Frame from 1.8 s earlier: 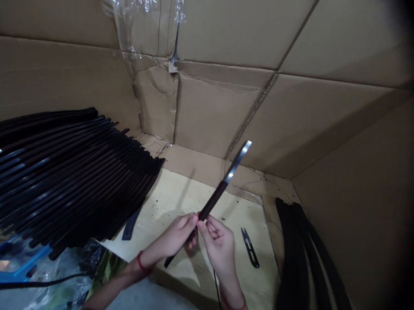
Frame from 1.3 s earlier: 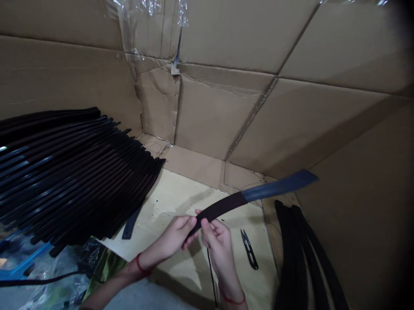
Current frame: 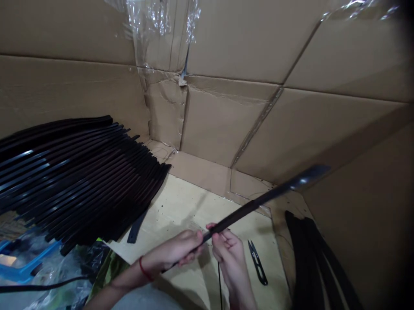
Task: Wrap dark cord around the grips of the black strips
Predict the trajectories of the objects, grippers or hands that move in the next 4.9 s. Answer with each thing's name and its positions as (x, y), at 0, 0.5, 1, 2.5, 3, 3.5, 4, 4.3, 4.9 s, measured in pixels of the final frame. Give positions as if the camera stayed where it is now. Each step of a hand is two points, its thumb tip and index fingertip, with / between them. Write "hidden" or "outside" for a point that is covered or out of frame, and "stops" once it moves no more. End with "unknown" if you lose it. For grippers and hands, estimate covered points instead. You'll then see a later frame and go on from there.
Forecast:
curved black strip with wrapped grip: (232, 219) (219, 208) (240, 233) (237, 218) (231, 218) (226, 206) (237, 209) (226, 204) (229, 205)
thin dark cord: (219, 279) (212, 285) hidden (212, 271) (209, 271) (209, 263) (217, 268) (212, 270) (212, 267)
left hand: (208, 228)/(204, 247) (198, 221)/(202, 245) (205, 227)/(202, 259) (123, 204)/(111, 199) (122, 205)/(111, 199) (189, 228)/(189, 231) (199, 224)/(200, 247) (200, 224)/(201, 246) (205, 224)/(206, 250)

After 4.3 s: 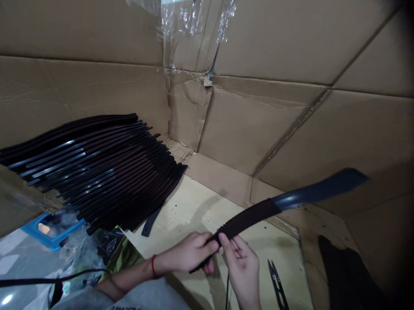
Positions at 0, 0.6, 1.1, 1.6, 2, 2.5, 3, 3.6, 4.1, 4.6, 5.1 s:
curved black strip with wrapped grip: (247, 219) (251, 221) (257, 237) (258, 227) (246, 222) (235, 229) (234, 229) (231, 232) (251, 238) (270, 240) (254, 245)
thin dark cord: (228, 288) (227, 285) (233, 300) outside outside outside outside outside outside outside outside
left hand: (217, 236)/(215, 259) (221, 236)/(220, 264) (228, 244)/(218, 257) (228, 243)/(222, 273) (220, 246)/(214, 266) (218, 239)/(213, 267) (222, 244)/(217, 271) (216, 244)/(219, 277) (222, 243)/(217, 274) (228, 247)/(220, 269) (227, 251)/(217, 278)
right hand: (221, 236)/(219, 239) (220, 238)/(217, 238) (224, 242)/(228, 259) (223, 245)/(229, 260) (223, 243)/(230, 264) (217, 246)/(218, 257) (229, 254)/(226, 260) (228, 254)/(223, 255) (235, 250)/(227, 247) (237, 255)/(228, 245) (229, 260)/(224, 253)

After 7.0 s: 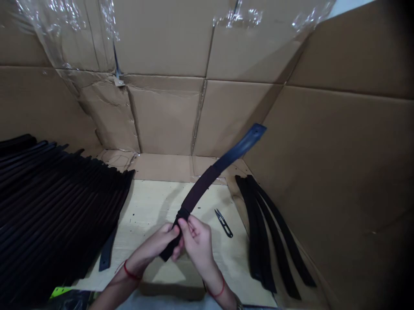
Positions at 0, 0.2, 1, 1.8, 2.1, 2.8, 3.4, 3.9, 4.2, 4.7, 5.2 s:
curved black strip with wrapped grip: (197, 192) (207, 209) (196, 202) (193, 194) (196, 197) (206, 205) (194, 193) (196, 201) (197, 198) (194, 210) (194, 213)
thin dark cord: (204, 287) (199, 276) (201, 288) (202, 291) (201, 295) (202, 282) (198, 282) (199, 282) (206, 296) hidden hidden
left hand: (178, 227)/(178, 246) (179, 224)/(182, 245) (173, 224)/(178, 248) (173, 228)/(173, 246) (171, 223)/(174, 248) (174, 225)/(178, 252) (169, 232)/(176, 249) (169, 230)/(176, 258) (171, 233)/(175, 264) (175, 230)/(174, 256) (177, 228)/(176, 257)
right hand: (178, 221)/(184, 237) (176, 230)/(176, 228) (173, 228)/(176, 233) (174, 230)/(175, 236) (171, 228)/(177, 235) (178, 230)/(182, 238) (171, 234)/(175, 238) (174, 249)/(180, 241) (180, 239)/(188, 248) (178, 233)/(180, 246) (178, 234)/(184, 251)

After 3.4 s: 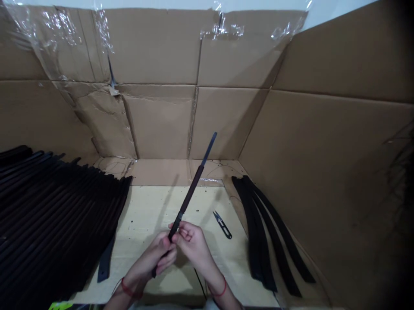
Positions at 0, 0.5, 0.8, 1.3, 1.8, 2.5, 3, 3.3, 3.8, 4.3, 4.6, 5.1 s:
curved black strip with wrapped grip: (190, 193) (193, 200) (194, 198) (191, 210) (191, 213) (197, 202) (192, 196) (189, 194) (185, 194) (199, 198) (196, 195) (189, 199)
thin dark cord: (198, 280) (198, 279) (205, 292) hidden hidden (197, 267) (199, 267) (201, 261) (197, 261) (196, 263) (204, 276) (196, 273)
left hand: (168, 233)/(176, 250) (167, 231)/(176, 258) (170, 234)/(175, 265) (173, 231)/(174, 257) (176, 229)/(176, 256) (171, 230)/(177, 253) (172, 228)/(177, 248) (168, 228)/(173, 247) (169, 225)/(175, 249) (178, 227)/(182, 243) (176, 224)/(181, 250) (167, 225)/(177, 248)
right hand: (170, 234)/(174, 238) (172, 248)/(179, 241) (178, 238)/(187, 247) (176, 232)/(179, 246) (176, 233)/(183, 250) (181, 230)/(175, 225) (178, 223)/(176, 225) (180, 225)/(183, 231) (182, 222)/(179, 220) (181, 222)/(175, 228) (179, 226)/(180, 231) (175, 224)/(175, 229)

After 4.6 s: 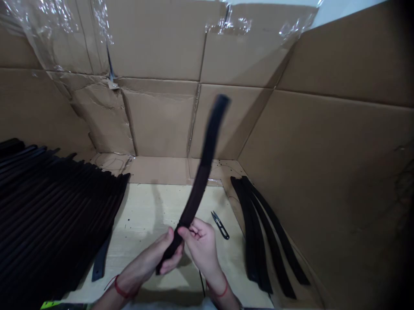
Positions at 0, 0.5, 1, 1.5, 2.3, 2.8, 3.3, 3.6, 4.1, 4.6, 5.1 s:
curved black strip with wrapped grip: (195, 197) (188, 201) (197, 199) (185, 194) (195, 202) (194, 204) (185, 207) (185, 213) (190, 207) (178, 201) (169, 203)
thin dark cord: (202, 282) (194, 279) (198, 293) (193, 271) (201, 293) hidden hidden hidden hidden (176, 228) (183, 238)
left hand: (174, 227)/(179, 253) (165, 227)/(175, 250) (171, 226)/(177, 241) (170, 224)/(175, 249) (179, 230)/(182, 240) (171, 227)/(172, 259) (166, 229)/(166, 263) (167, 233)/(166, 269) (166, 232)/(170, 258) (160, 225)/(168, 244) (163, 226)/(181, 229)
right hand: (177, 229)/(178, 233) (174, 227)/(173, 231) (173, 230)/(171, 227) (177, 230)/(168, 228) (176, 226)/(176, 238) (175, 231)/(186, 250) (168, 232)/(178, 251) (171, 234)/(183, 256) (170, 229)/(178, 249) (173, 227)/(170, 228) (169, 231)/(165, 237)

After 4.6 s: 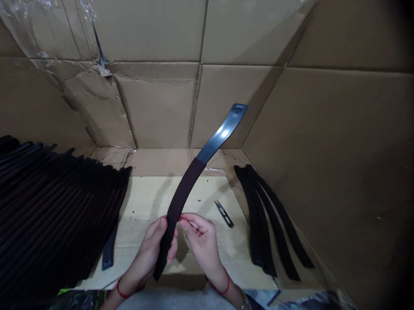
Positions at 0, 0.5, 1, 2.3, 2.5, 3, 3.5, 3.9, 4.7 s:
curved black strip with wrapped grip: (182, 192) (172, 194) (179, 196) (166, 192) (168, 192) (178, 190) (180, 187) stops
black thread snips: (224, 214) (224, 214) (224, 214) (224, 214) (224, 214) (222, 210) (209, 219) (193, 231) (190, 227)
thin dark cord: (180, 219) (188, 228) (183, 223) (177, 224) (178, 226) (192, 248) (194, 246) (183, 220) hidden
left hand: (164, 216)/(174, 234) (167, 217)/(186, 219) (174, 222)/(178, 214) (166, 215)/(172, 209) (168, 215)/(175, 210) (178, 209)/(182, 211) (182, 205)/(185, 206) (179, 208)/(181, 202) (178, 211)/(182, 208)
right hand: (178, 218)/(174, 218) (173, 222)/(170, 227) (182, 222)/(181, 232) (180, 223)/(179, 232) (180, 222)/(179, 235) (213, 213)/(218, 206) unknown

